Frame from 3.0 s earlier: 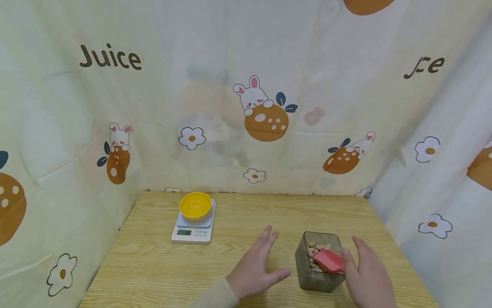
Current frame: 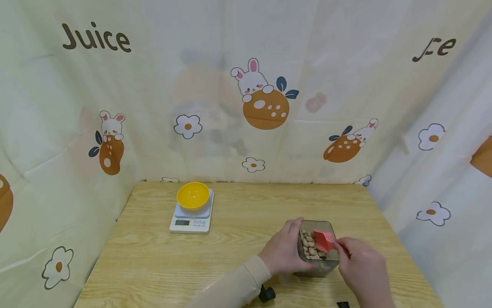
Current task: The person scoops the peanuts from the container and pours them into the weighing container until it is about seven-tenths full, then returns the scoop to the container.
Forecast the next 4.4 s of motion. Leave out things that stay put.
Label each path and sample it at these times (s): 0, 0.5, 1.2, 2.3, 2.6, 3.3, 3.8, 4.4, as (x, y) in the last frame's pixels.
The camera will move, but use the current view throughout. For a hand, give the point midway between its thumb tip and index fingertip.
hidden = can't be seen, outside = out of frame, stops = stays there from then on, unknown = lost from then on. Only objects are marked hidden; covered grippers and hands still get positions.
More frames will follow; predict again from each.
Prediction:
pink plastic scoop: (327, 242) (322, 242) (322, 240) (318, 243) (314, 240) (321, 237) (317, 242) (323, 237)
right hand: (341, 242) (340, 238) (338, 237) (337, 237) (328, 236) (341, 233) (335, 234) (342, 233)

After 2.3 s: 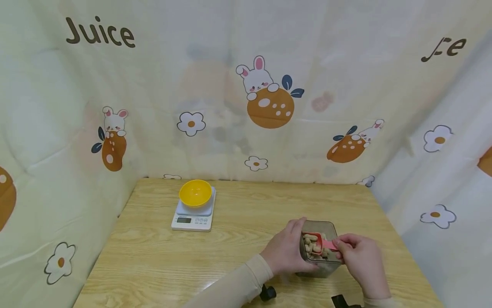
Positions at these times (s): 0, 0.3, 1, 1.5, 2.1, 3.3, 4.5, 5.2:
pink plastic scoop: (321, 244) (317, 241) (324, 238) (319, 242) (325, 238) (335, 241) (304, 216) (279, 204)
scoopful of peanuts: (311, 244) (309, 241) (312, 235) (311, 243) (314, 236) (322, 239) (293, 214) (269, 204)
left hand: (320, 238) (320, 238) (319, 238) (319, 238) (318, 238) (319, 239) (280, 223) (239, 210)
right hand: (340, 238) (331, 236) (343, 234) (338, 235) (345, 234) (361, 238) (329, 211) (303, 198)

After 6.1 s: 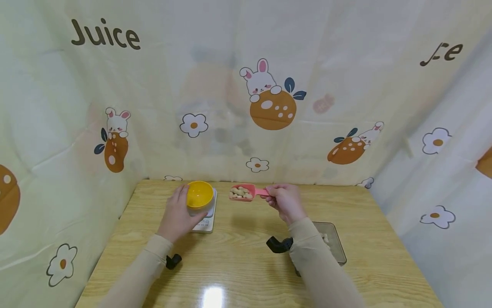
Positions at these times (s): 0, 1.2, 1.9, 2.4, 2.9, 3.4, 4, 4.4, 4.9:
pink plastic scoop: (249, 192) (221, 185) (220, 180) (227, 186) (247, 189) (286, 198) (320, 216) (330, 223) (337, 235)
scoopful of peanuts: (241, 193) (214, 188) (199, 199) stops
left hand: (209, 197) (206, 194) (206, 194) (208, 191) (216, 188) (231, 188) (259, 201) (276, 214) (299, 229)
right hand: (273, 186) (240, 179) (236, 176) (249, 180) (273, 184) (311, 194) (346, 212) (358, 221) (364, 232)

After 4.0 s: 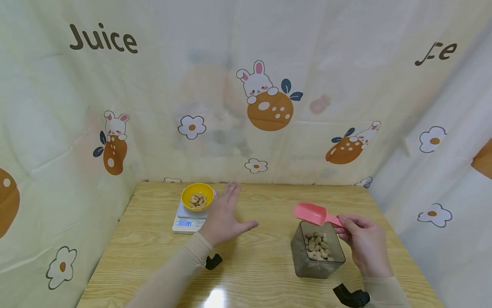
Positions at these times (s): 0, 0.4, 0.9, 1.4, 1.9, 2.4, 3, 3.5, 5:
pink plastic scoop: (318, 216) (329, 223) (335, 235) (337, 239) (335, 241) (332, 244) (325, 246) stops
left hand: (257, 201) (274, 215) (297, 229) (316, 236) stops
right hand: (344, 212) (355, 220) (361, 231) (360, 233) (351, 236) (344, 239) (345, 237) (339, 240) (337, 240)

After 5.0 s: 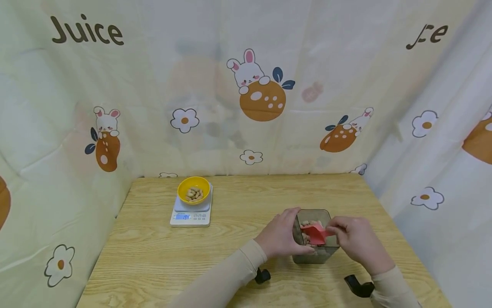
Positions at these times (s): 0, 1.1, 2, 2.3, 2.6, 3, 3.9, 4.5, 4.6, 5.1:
pink plastic scoop: (317, 233) (316, 234) (314, 233) (314, 233) (317, 232) (321, 231) (326, 228) (331, 228) (331, 227) (330, 223)
scoopful of peanuts: hidden hidden (307, 234) (307, 234) (309, 233) (310, 232) (313, 227) (318, 225) (319, 225) (317, 220)
right hand: (331, 227) (330, 227) (329, 226) (330, 225) (337, 222) (342, 223) (349, 224) (355, 224) (356, 224) (354, 219)

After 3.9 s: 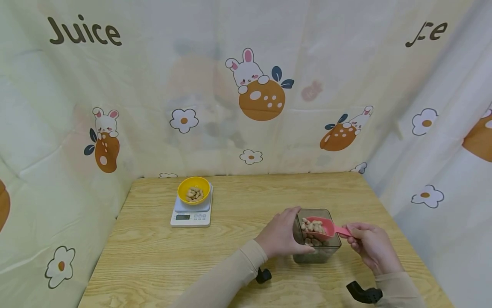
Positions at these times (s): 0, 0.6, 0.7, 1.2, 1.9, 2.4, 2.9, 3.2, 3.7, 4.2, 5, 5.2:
pink plastic scoop: (327, 228) (331, 227) (332, 226) (330, 222) (312, 213) (296, 205) (276, 197) (265, 195) (242, 189) (226, 184) (212, 181) (210, 180)
scoopful of peanuts: (314, 226) (318, 224) (319, 224) (317, 219) (300, 212) (284, 204) (265, 197) (255, 195) (232, 190) (217, 185) (205, 183) (202, 185)
left hand: (315, 225) (315, 225) (315, 225) (311, 225) (281, 216) (259, 208) (233, 200) (217, 197) (204, 190) (203, 189) unknown
right hand: (349, 223) (356, 223) (356, 223) (354, 218) (335, 207) (319, 197) (300, 189) (289, 186) (266, 181) (250, 178) (230, 175) (227, 175)

